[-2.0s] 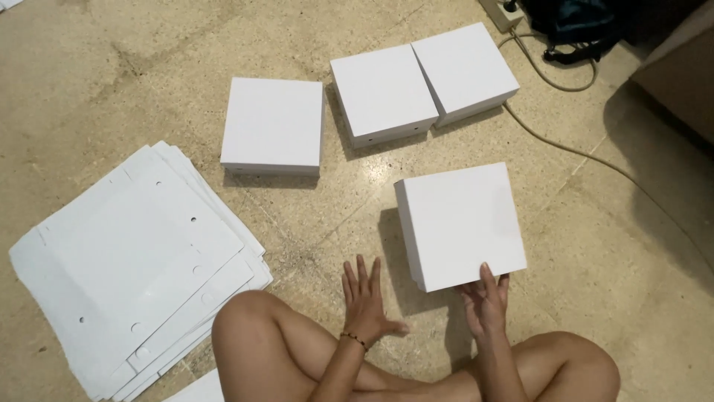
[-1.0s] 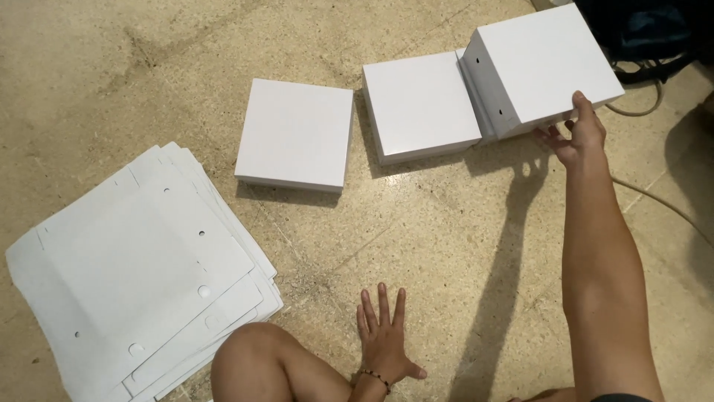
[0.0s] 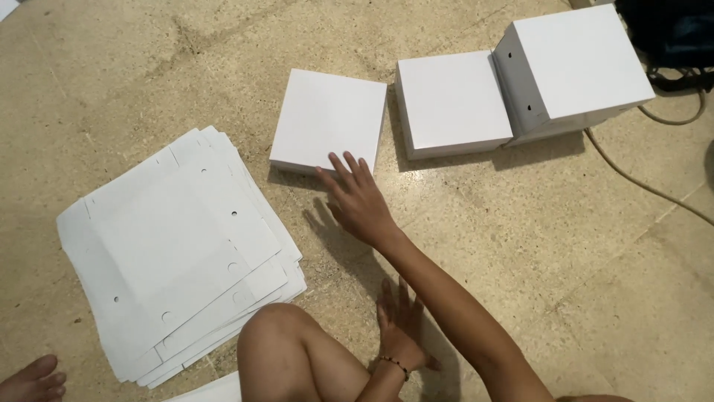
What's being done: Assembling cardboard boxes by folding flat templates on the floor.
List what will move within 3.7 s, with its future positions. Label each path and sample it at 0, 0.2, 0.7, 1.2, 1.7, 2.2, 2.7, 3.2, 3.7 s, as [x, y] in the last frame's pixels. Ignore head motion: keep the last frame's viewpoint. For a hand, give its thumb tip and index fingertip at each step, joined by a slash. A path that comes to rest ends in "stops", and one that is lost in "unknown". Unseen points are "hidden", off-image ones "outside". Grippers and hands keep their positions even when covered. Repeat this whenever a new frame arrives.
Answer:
white cardboard box: [330, 123] [332, 122] [346, 110] [344, 117] stops
flat white box template with grey back: [167, 243] [167, 243] [167, 243] [167, 243] [167, 243] [167, 243] [169, 242] [122, 271] outside
left hand: [440, 365]/[421, 282] [436, 382]/[412, 292] [433, 368]/[407, 286] [432, 374]/[412, 293] [420, 357]/[409, 308] [177, 392]/[152, 379] [219, 298]/[196, 269] [120, 294]/[114, 288] outside
right hand: [325, 202]/[319, 167] [344, 179]/[316, 156] [368, 152]/[340, 144] [400, 259]/[401, 232] [418, 320]/[428, 292] [411, 319]/[423, 291] [411, 324]/[425, 293] [411, 319]/[420, 292] [519, 380]/[450, 356]

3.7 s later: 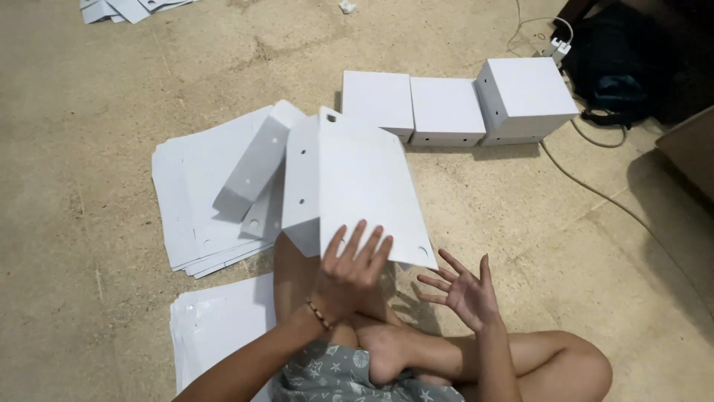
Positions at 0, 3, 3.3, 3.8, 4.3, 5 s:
flat white box template with grey back: [351, 190] [513, 246] [480, 243] [467, 238] [464, 233] [466, 221]
flat white box template: [257, 168] [224, 174] [222, 185] [234, 183] [252, 180] [252, 180]
left hand: [382, 244]/[388, 237] [199, 224]/[191, 234] [192, 228]/[183, 234] [192, 225]/[186, 229] [356, 200]/[332, 185] [455, 248]/[444, 221]
right hand: [488, 255]/[439, 252] [553, 283]/[548, 282] [528, 265]/[538, 268] [501, 268]/[523, 262] [488, 257]/[527, 246] [490, 218]/[510, 211]

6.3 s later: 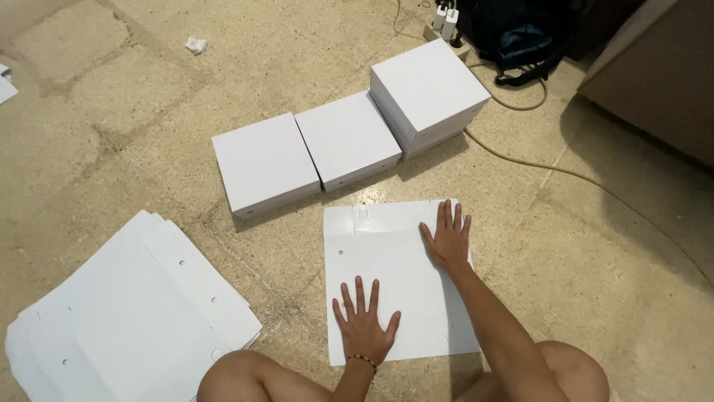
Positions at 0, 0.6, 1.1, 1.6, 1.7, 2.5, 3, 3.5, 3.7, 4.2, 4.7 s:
right hand: [422, 229]/[445, 207] [429, 299]/[452, 272] [419, 277]/[440, 249] [423, 283]/[449, 259] [421, 272]/[446, 251] [424, 291]/[442, 266] [411, 223]/[430, 204] [418, 266]/[438, 242] [408, 231]/[429, 211] [419, 296]/[436, 270] [413, 258]/[431, 236]

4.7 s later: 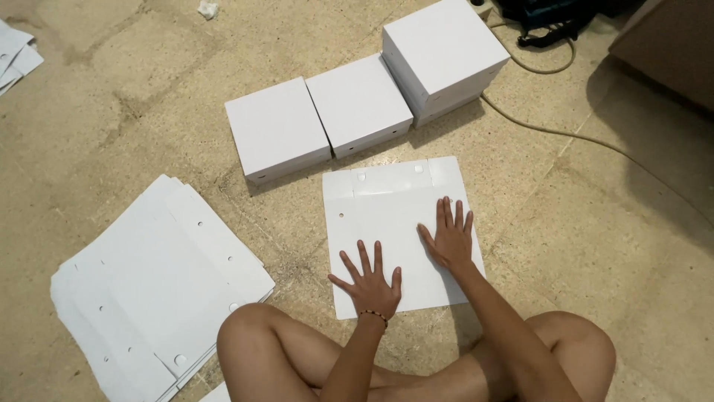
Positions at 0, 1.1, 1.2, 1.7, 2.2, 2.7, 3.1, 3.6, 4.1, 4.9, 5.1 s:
left hand: [397, 269]/[377, 244] [390, 267]/[368, 247] [387, 259]/[362, 242] [372, 223]/[350, 204] [379, 235]/[357, 214] [387, 249]/[365, 228] [387, 217]/[367, 196] [401, 270]/[377, 245] [357, 261]/[332, 239] [369, 275]/[346, 248] [369, 274]/[346, 247]
right hand: [419, 223]/[439, 202] [424, 252]/[444, 229] [424, 254]/[443, 230] [421, 256]/[440, 232] [420, 256]/[439, 232] [421, 256]/[441, 231] [422, 256]/[441, 231] [421, 254]/[439, 229] [419, 254]/[438, 229] [414, 212]/[433, 190] [363, 224]/[367, 198]

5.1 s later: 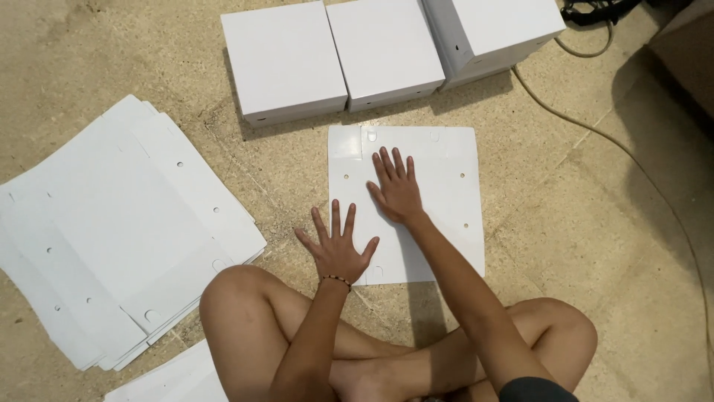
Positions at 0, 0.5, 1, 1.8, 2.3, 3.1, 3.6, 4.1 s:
flat white box template with grey back: [405, 203] [408, 204] [411, 200] [406, 204] [375, 203] [374, 211] [377, 214] [367, 218]
left hand: [376, 240]/[354, 208] [377, 240]/[354, 208] [464, 220]/[456, 193] [403, 173]/[396, 150] [330, 176]/[293, 160] [321, 194]/[288, 189] [323, 197]/[293, 189] [330, 199]/[296, 192]
right hand: [372, 184]/[379, 157] [415, 251]/[418, 223] [457, 228]/[474, 206] [403, 178]/[408, 151] [483, 195]/[495, 191] [428, 205]/[448, 208] [427, 202]/[453, 204] [428, 194]/[431, 209]

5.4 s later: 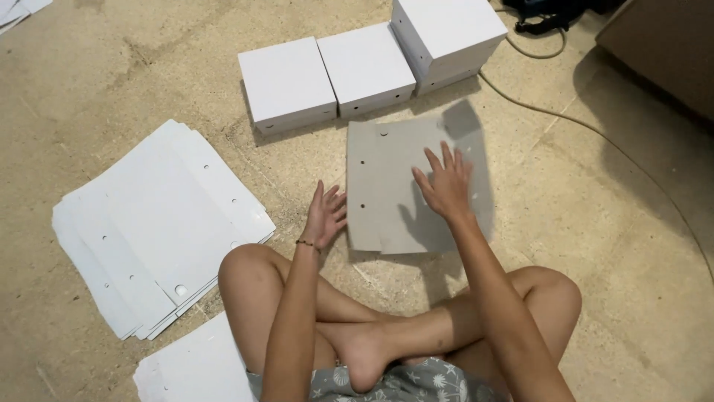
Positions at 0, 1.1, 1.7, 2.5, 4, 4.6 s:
flat white box template with grey back: [417, 184] [394, 186] stops
left hand: [323, 180]/[337, 187] [399, 214]/[381, 187] [399, 212]/[382, 185] [398, 213]/[381, 185] [371, 161]/[352, 146] [370, 210]/[351, 190]
right hand: [413, 170]/[426, 153] [419, 147]/[438, 132] [425, 164]/[447, 150] [417, 149]/[437, 134] [418, 209]/[434, 188] [417, 211]/[433, 189]

